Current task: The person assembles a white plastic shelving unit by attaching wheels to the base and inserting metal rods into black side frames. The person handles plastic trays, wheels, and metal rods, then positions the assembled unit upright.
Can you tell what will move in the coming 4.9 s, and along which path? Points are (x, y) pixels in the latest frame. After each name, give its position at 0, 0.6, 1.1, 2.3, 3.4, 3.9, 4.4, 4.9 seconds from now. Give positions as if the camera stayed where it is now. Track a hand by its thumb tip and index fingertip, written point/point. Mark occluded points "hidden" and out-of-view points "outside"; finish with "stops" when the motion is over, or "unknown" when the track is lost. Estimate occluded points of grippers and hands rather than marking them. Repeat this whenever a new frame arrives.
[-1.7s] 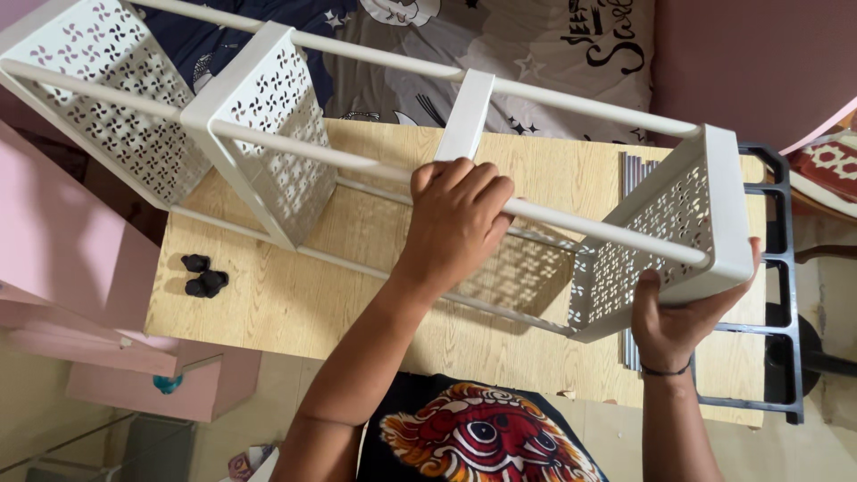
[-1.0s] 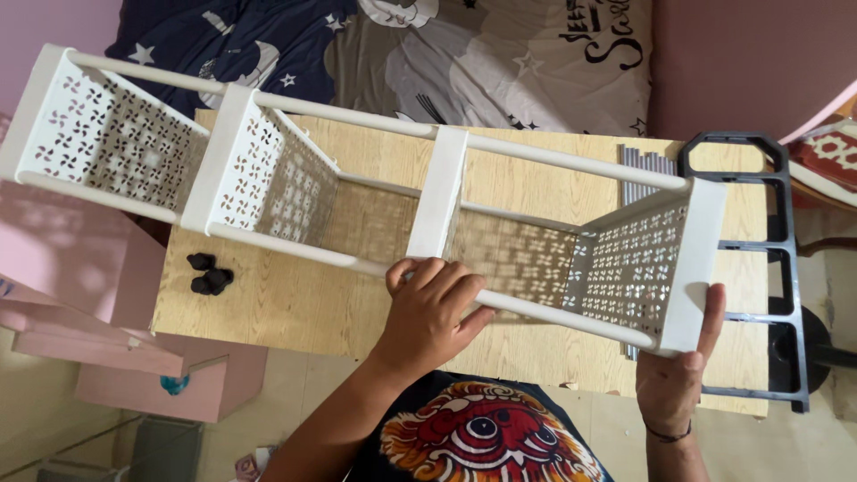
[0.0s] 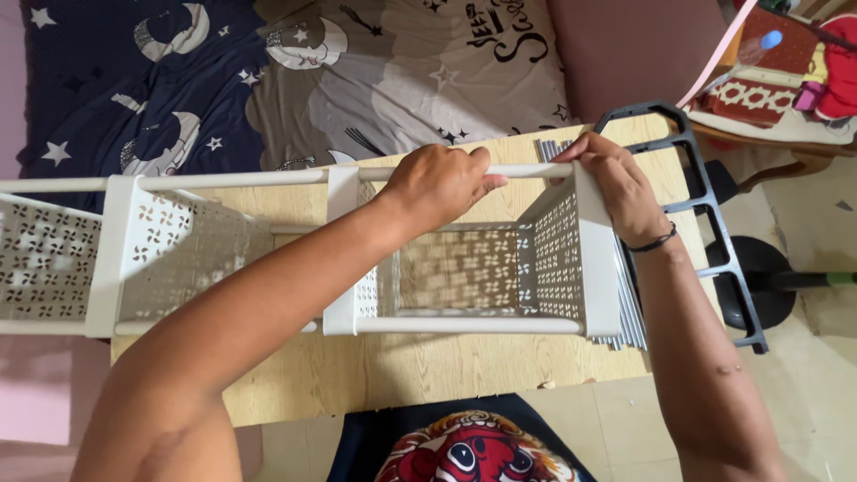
white plastic shelving unit: (268, 254) (273, 266) (266, 281) (297, 263) (342, 259) (304, 260) (298, 243) (280, 249)
left hand: (506, 181)/(468, 179) (513, 181)/(488, 174) (522, 192)/(488, 196) (267, 256)/(259, 245) (226, 393)/(211, 383) (109, 418)/(80, 413) (192, 382)/(169, 352) (450, 330)/(426, 325)
right hand: (595, 155)/(566, 164) (595, 157)/(572, 163) (584, 168)/(567, 177) (550, 304)/(602, 226) (584, 296)/(582, 269) (561, 297)/(558, 272) (576, 267)/(570, 244) (569, 257)/(565, 236)

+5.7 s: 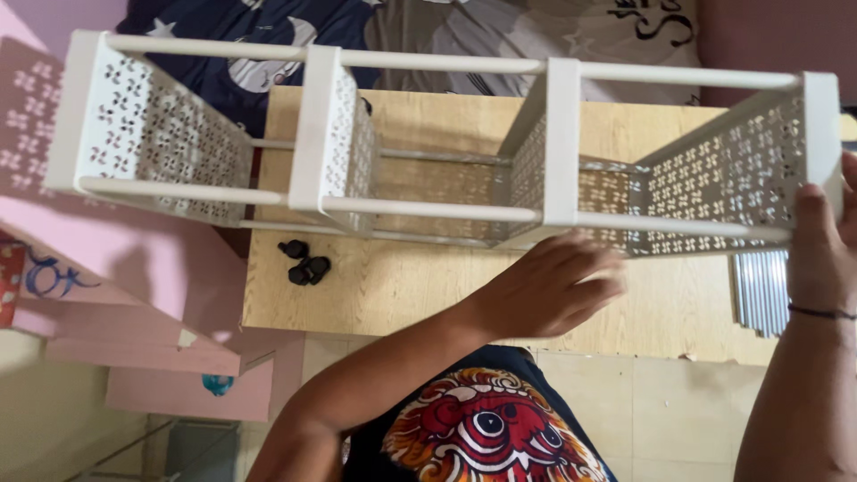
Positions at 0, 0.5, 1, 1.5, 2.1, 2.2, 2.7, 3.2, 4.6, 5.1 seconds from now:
white plastic shelving unit: (442, 161) (441, 161) (455, 162) (434, 162) (425, 159) (425, 159) (425, 159) (425, 159) (517, 161) (543, 146)
black caster wheel: (367, 106) hidden hidden hidden (295, 225) (301, 252) (416, 325) (540, 341) outside outside
left hand: (601, 302)/(605, 285) (331, 261)/(330, 258) (319, 148)/(314, 136) (361, 111)/(358, 105) (312, 219)/(296, 205) (319, 254)/(299, 239) (424, 336)/(412, 303) (535, 357)/(544, 325) (782, 246)/(745, 227) (789, 245)/(745, 234)
right hand: (810, 188)/(835, 159) (782, 200)/(773, 184) (799, 205)/(778, 195) (805, 207)/(813, 177) (729, 284)/(776, 271) (662, 307)/(701, 294) (468, 346)/(470, 310) (531, 358)/(531, 321) (820, 243)/(830, 218) (796, 248)/outside

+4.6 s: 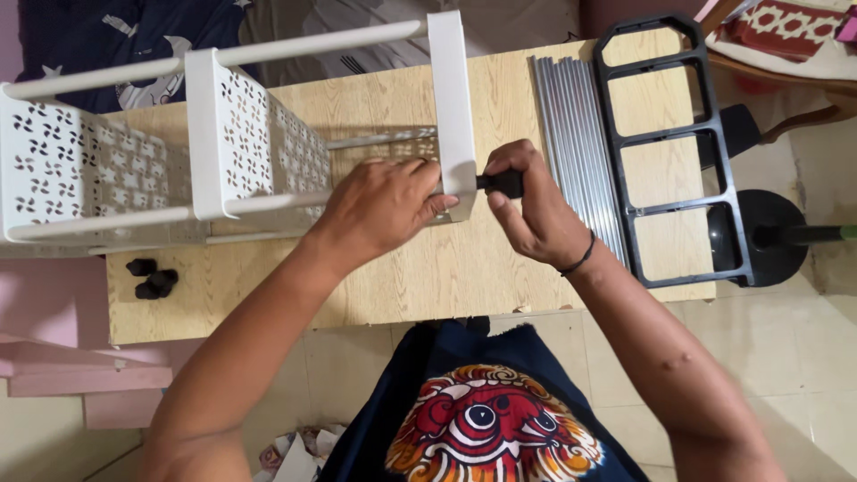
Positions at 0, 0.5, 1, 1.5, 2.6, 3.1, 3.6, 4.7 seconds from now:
white plastic shelving unit: (221, 154) (227, 137) (229, 135) (230, 139) (154, 177) stops
black caster wheel: (165, 280) (165, 280) (165, 280) (165, 280) (165, 280) (165, 280) (198, 282) (339, 303)
left hand: (455, 202)/(428, 187) (466, 199)/(432, 193) (469, 199)/(436, 195) (464, 201)/(432, 195) (285, 311)/(269, 301) (164, 332)/(148, 325) (176, 298)/(156, 291) (308, 311)/(310, 304)
right hand: (492, 193)/(497, 165) (499, 198)/(521, 168) (493, 205)/(509, 164) (491, 210)/(504, 169) (366, 315)/(368, 298) (192, 326)/(178, 310) (182, 299)/(157, 283) (319, 322)/(315, 292)

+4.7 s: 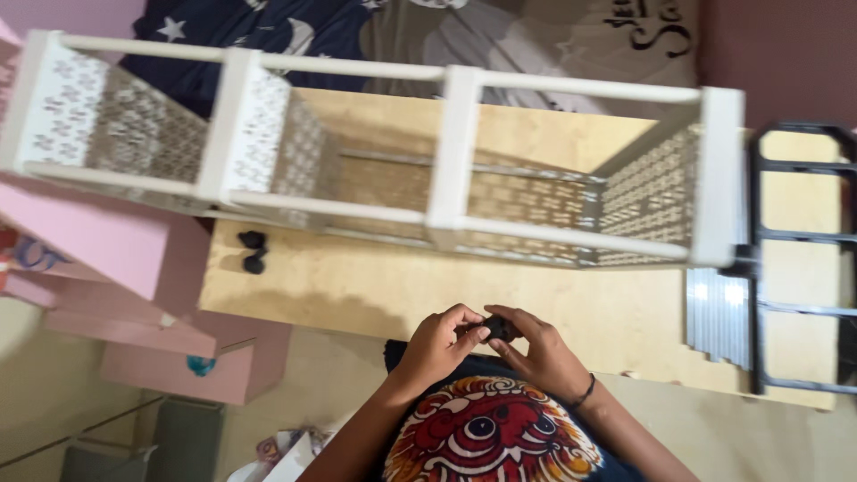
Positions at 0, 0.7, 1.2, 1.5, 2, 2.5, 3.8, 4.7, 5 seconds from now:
white plastic shelving unit: (368, 161) (368, 161) (455, 152) (467, 148) (478, 134) (523, 115) (460, 118) (401, 171) (398, 156)
black caster wheel: (497, 328) (821, 264) (801, 104) (771, 110) (773, 114) (782, 106) (780, 85) stops
left hand: (488, 331)/(481, 324) (822, 247)/(789, 237) (761, 89)/(712, 91) (769, 80)/(716, 84) (758, 86)/(701, 92) (764, 86)/(708, 92) (545, 180)/(522, 142) (337, 221)/(285, 209) (321, 205)/(297, 201)
right hand: (492, 344)/(489, 313) (856, 265)/(828, 248) (823, 97)/(808, 89) (784, 103)/(782, 91) (776, 104)/(785, 90) (773, 103)/(787, 85) (744, 251)/(791, 153) (600, 256)/(608, 249) (609, 259)/(621, 248)

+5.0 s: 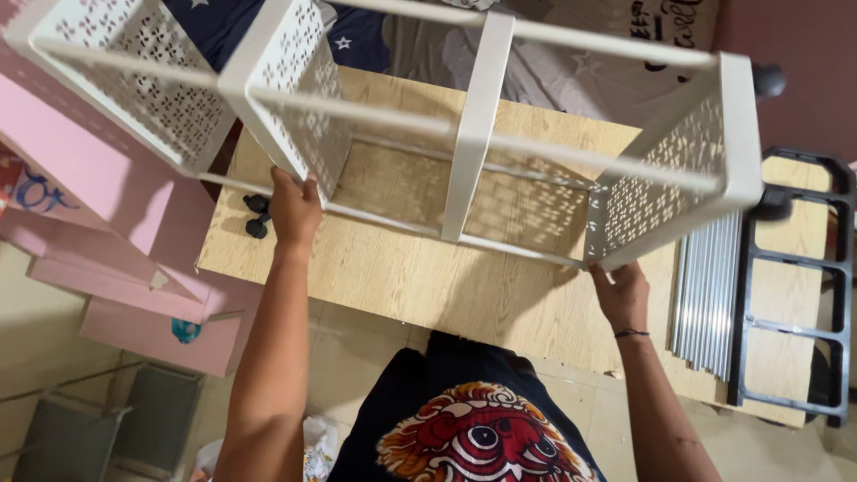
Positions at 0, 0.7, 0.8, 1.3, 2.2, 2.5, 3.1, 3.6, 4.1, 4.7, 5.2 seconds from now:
white plastic shelving unit: (395, 134) (433, 124) (430, 116) (434, 107) (432, 101) (435, 111) (426, 123) (426, 123) (426, 123) (444, 118) (433, 118)
black caster wheel: (256, 228) (256, 228) hidden hidden hidden hidden (256, 231) (354, 275) (562, 352) (782, 314) (800, 299)
left hand: (313, 174)/(290, 168) (333, 128)/(315, 122) (337, 118)/(319, 112) (350, 97)/(325, 85) (354, 87)/(330, 65) (322, 83)/(306, 64) (266, 231)/(254, 216) (371, 280)/(362, 265) (550, 363)/(562, 336) (697, 301)/(698, 258) (701, 286)/(675, 266)
right hand: (592, 263)/(605, 253) (639, 261)/(659, 268) (644, 250)/(664, 259) (653, 212)/(672, 227) (667, 195)/(684, 208) (663, 195)/(689, 203) (653, 261)/(707, 255) (524, 318)/(526, 297) (570, 350)/(550, 329) (740, 307)/(731, 293) (739, 289)/(727, 280)

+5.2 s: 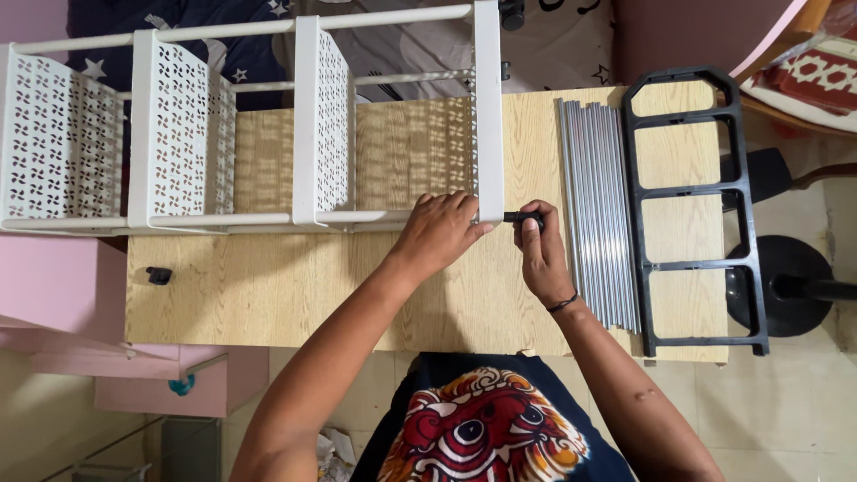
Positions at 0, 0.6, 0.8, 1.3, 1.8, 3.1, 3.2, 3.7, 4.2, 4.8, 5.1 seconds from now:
white plastic shelving unit: (248, 131) (246, 130) (246, 131) (247, 128) (257, 129) (265, 151) (264, 157) (267, 153) (267, 126) stops
black caster wheel: (530, 218) (527, 214) (529, 212) (532, 210) (521, 214) (426, 29) stops
left hand: (490, 226)/(470, 213) (493, 224)/(470, 218) (494, 224)/(471, 216) (494, 223)/(473, 216) (492, 223)/(477, 200) (89, 209)/(69, 213) (73, 203)/(53, 206) (38, 151)/(21, 155) (50, 104)/outside outside (45, 260)/(50, 255)
right hand: (529, 218)/(522, 213) (518, 215)/(516, 208) (518, 214)/(516, 210) (516, 213)/(516, 211) (495, 238)/(524, 191) (460, 232)/(481, 223) (457, 234)/(479, 225) (449, 197)/(482, 182) (438, 136)/(474, 130) (442, 105)/(476, 58) (429, 97)/(450, 57)

